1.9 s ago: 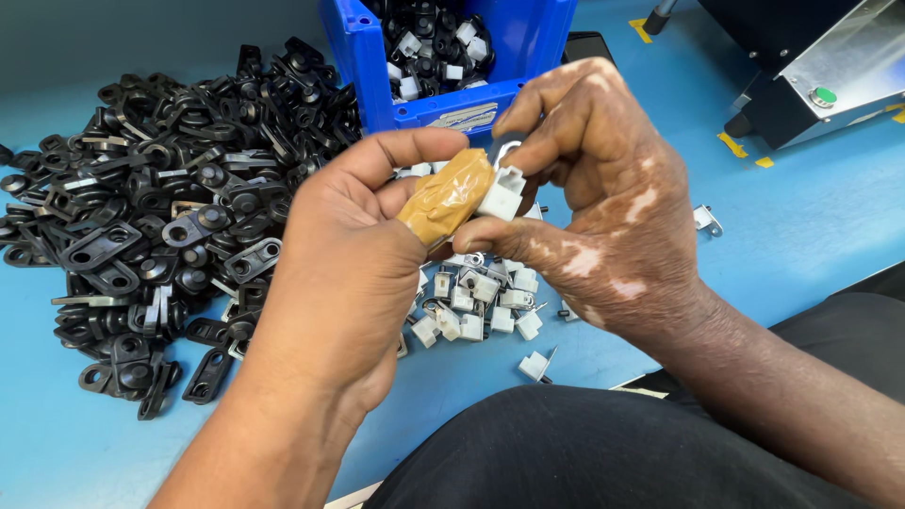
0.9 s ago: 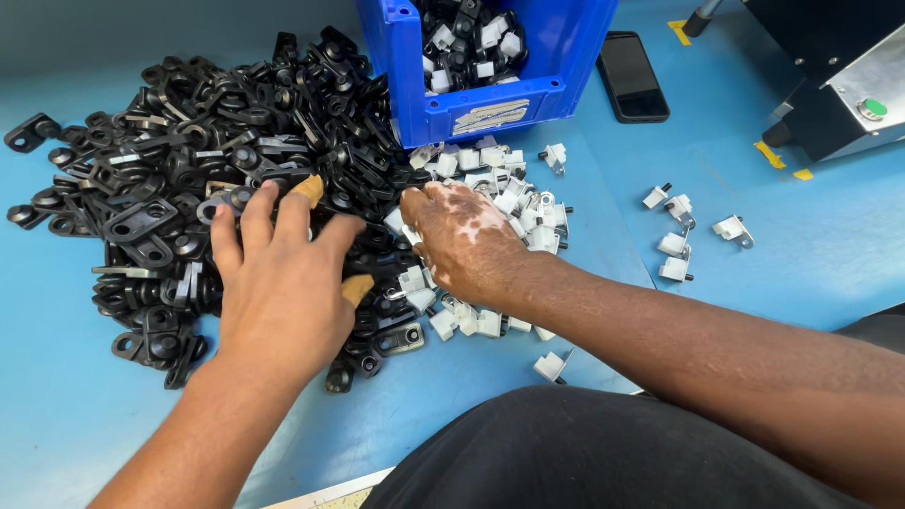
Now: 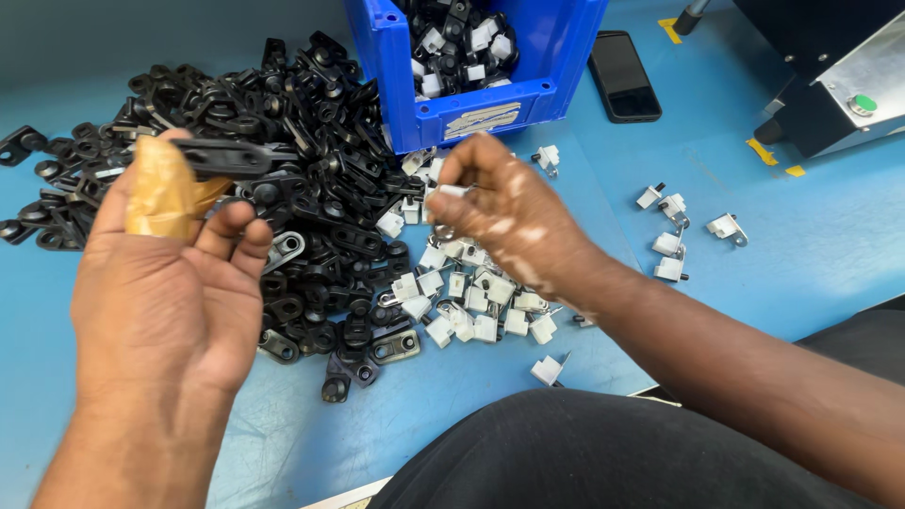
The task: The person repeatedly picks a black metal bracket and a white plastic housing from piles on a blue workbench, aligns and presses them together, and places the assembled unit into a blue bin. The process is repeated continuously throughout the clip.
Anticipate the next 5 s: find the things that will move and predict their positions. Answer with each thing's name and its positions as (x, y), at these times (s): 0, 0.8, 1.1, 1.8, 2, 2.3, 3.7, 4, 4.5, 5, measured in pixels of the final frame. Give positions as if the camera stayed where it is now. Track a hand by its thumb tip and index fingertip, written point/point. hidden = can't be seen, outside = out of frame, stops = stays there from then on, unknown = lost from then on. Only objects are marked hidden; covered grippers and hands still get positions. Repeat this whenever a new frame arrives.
black bracket: (219, 157) (430, 221) (433, 189) (505, 181) (500, 177) (475, 162) (510, 123) (540, 119) (547, 117) (555, 115)
white plastic housing: (450, 194) (482, 179) (478, 174) (506, 123) (505, 116) (500, 120) (575, 80) (607, 96) (589, 93) (542, 141)
left hand: (172, 159)/(186, 137) (395, 219)/(417, 190) (402, 181)/(442, 195) (493, 160)/(487, 89) (473, 177)/(469, 105) (456, 166)/(455, 87) (485, 138)/(482, 102) (503, 137)/(493, 87) (509, 87)/(483, 34) (497, 89)/(473, 26)
right hand: (424, 204)/(440, 191) (485, 212)/(472, 166) (485, 198)/(472, 157) (508, 132)/(501, 99) (517, 144)/(509, 96) (508, 156)/(506, 90) (545, 138)/(594, 75) (569, 132)/(586, 78) (540, 120)/(558, 69) (528, 164)/(568, 106)

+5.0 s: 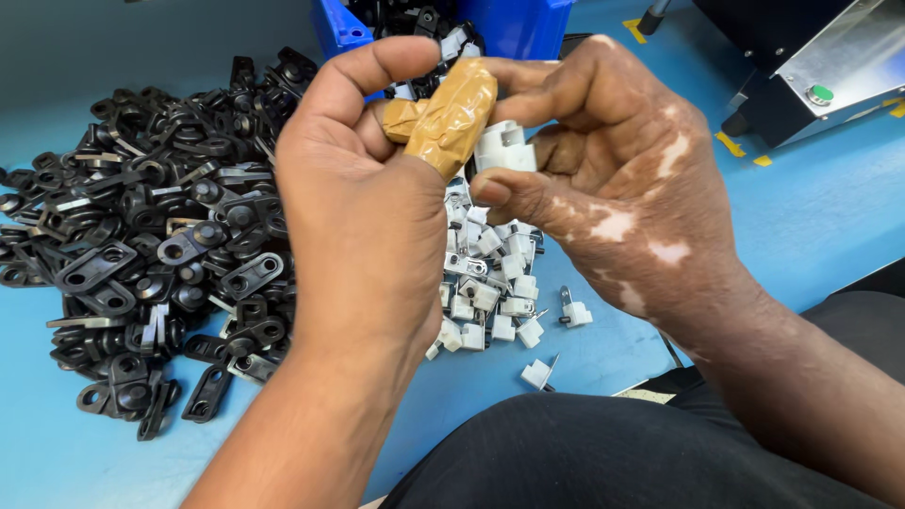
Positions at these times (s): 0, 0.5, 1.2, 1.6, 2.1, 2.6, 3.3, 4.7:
white plastic housing: (503, 148) (541, 143) hidden hidden hidden hidden hidden hidden
black bracket: hidden hidden hidden hidden hidden hidden (372, 295) (391, 250)
white plastic housing: hidden hidden hidden hidden hidden (363, 274) (352, 230) (430, 188)
left hand: (456, 99)/(428, 37) (477, 116)/(473, 56) (370, 356)/(351, 315) (357, 334)/(340, 300) (368, 370)/(364, 341) (323, 351)/(330, 315) (354, 293)/(359, 253) (360, 271)/(365, 213)
right hand: (490, 174)/(527, 114) (513, 205)/(573, 106) (448, 252)/(445, 216) (402, 302)/(394, 279) (364, 314)/(359, 283) (356, 288)/(363, 260) (359, 242)/(352, 210) (434, 212)/(420, 177)

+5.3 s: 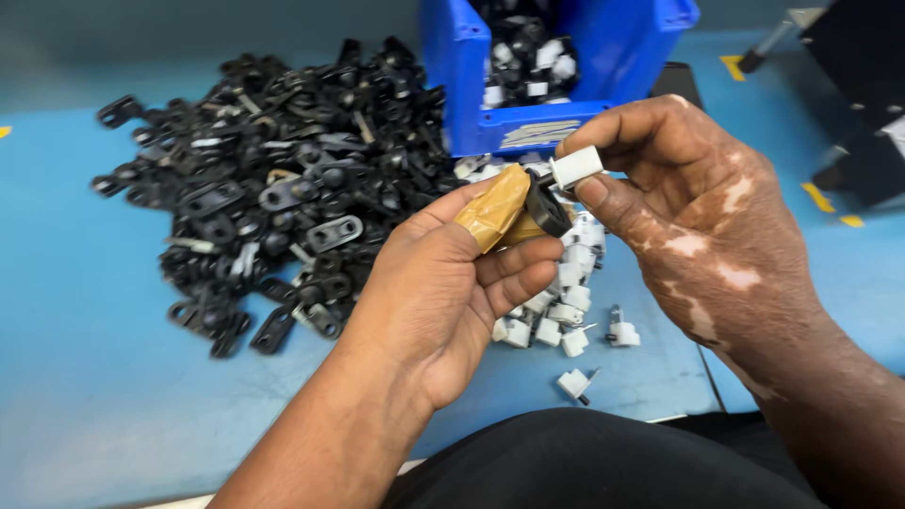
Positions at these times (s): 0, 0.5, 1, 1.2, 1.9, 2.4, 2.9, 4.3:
black bracket: (546, 206) (570, 200) (577, 176) (583, 211) (588, 199) (585, 139) hidden hidden
white plastic housing: (575, 167) (603, 196) (602, 157) (616, 160) (627, 152) (664, 140) (573, 185) hidden
left hand: (496, 204)/(524, 189) (528, 211)/(561, 194) (550, 198)/(563, 135) (565, 171)/(576, 135) (565, 163)/(569, 151) (547, 144)/(555, 121) (544, 147)/(550, 70) (425, 279)/(419, 258)
right hand: (572, 188)/(569, 150) (611, 213)/(604, 172) (603, 191)/(614, 134) (599, 194)/(625, 135) (601, 178)/(674, 121) (596, 164)/(620, 128) (562, 204)/(591, 153) (550, 193)/(566, 146)

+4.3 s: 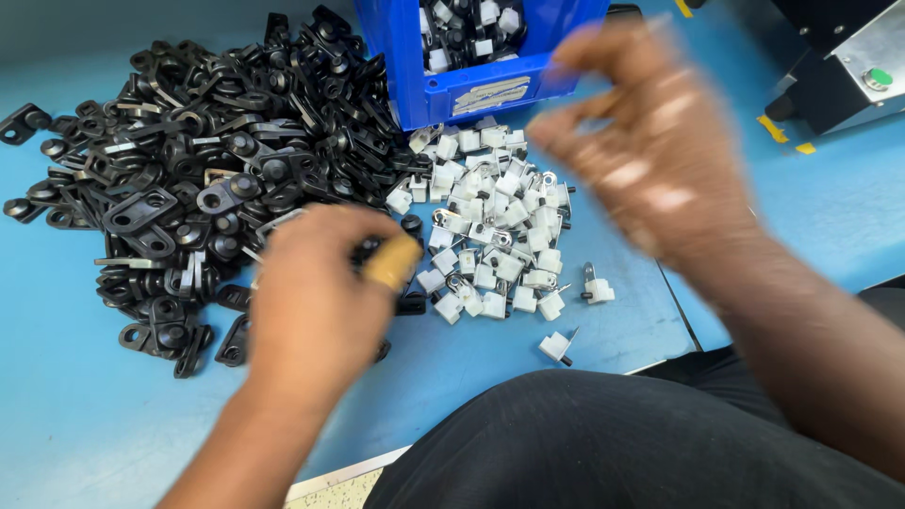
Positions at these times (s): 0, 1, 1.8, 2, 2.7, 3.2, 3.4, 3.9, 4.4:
black bracket: hidden (488, 231) (557, 182) (539, 142) (560, 155) (562, 154) (573, 77) hidden hidden
white plastic housing: hidden (524, 201) (552, 121) (562, 94) (616, 119) (635, 92) (672, 69) (608, 112) (556, 161)
left hand: (395, 262)/(386, 240) (466, 222)/(467, 196) (519, 179)/(525, 109) (519, 169)/(506, 101) (527, 145)/(535, 105) (540, 123)/(530, 92) (523, 85)/(526, 46) (522, 106)/(501, 37) (500, 131)/(498, 83)
right hand: (519, 156)/(530, 101) (519, 231)/(526, 198) (562, 157)/(554, 125) (574, 138)/(570, 75) (569, 145)/(621, 60) (594, 138)/(621, 93) (605, 102)/(610, 87) (555, 118)/(573, 73) (517, 202)/(565, 117)

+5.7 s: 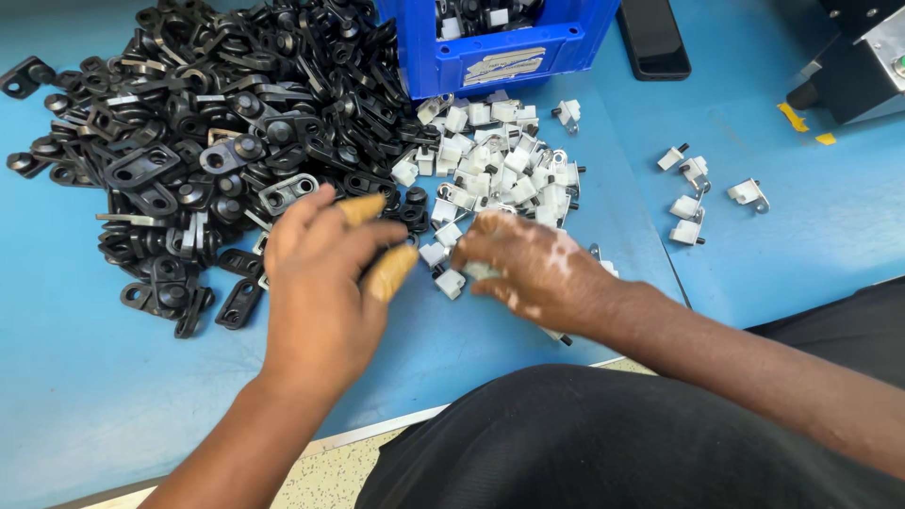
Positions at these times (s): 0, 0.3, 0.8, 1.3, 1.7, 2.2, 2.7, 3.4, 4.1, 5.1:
black bracket: hidden (406, 201) (452, 194) (554, 130) (732, 120) outside outside outside outside outside
white plastic housing: (481, 270) (507, 247) (509, 199) (622, 112) (835, 99) outside outside outside outside outside
left hand: (395, 262)/(391, 233) (380, 209)/(391, 160) (418, 217)/(439, 154) (528, 109)/(558, 126) (712, 103)/(726, 127) outside outside outside outside outside
right hand: (470, 285)/(458, 260) (493, 257)/(474, 230) (512, 209)/(496, 182) (613, 141)/(600, 85) (831, 114)/(844, 37) outside outside outside outside outside

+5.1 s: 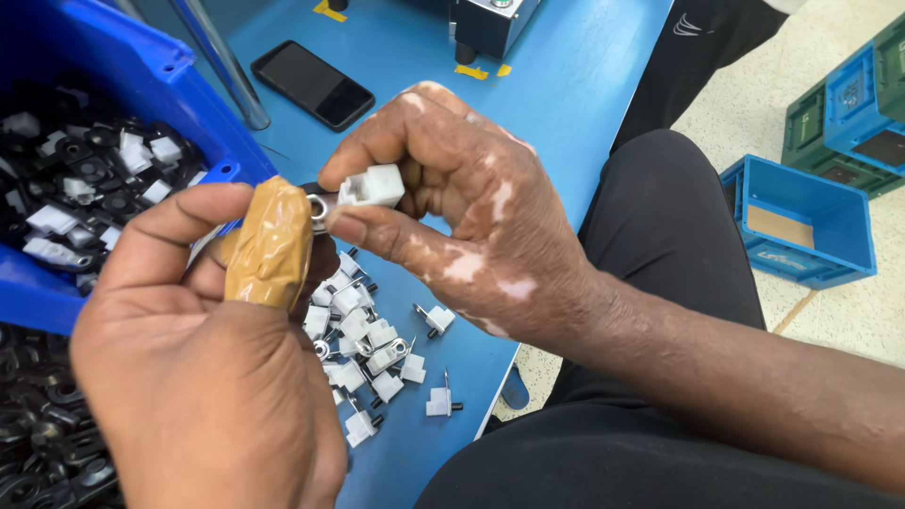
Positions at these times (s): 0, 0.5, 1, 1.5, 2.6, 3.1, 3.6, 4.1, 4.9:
black bracket: (318, 206) (362, 169) (378, 185) (188, 270) hidden hidden hidden hidden hidden
white plastic housing: (372, 189) (398, 207) (379, 234) (211, 284) hidden hidden hidden hidden hidden
left hand: (287, 196)/(241, 171) (326, 170)/(281, 124) (337, 191)/(334, 163) (39, 306)/(169, 243) outside outside outside outside outside
right hand: (347, 233)/(351, 181) (377, 258)/(398, 180) (354, 306)/(404, 198) (202, 357)/(236, 192) (28, 478)/outside outside outside outside unknown

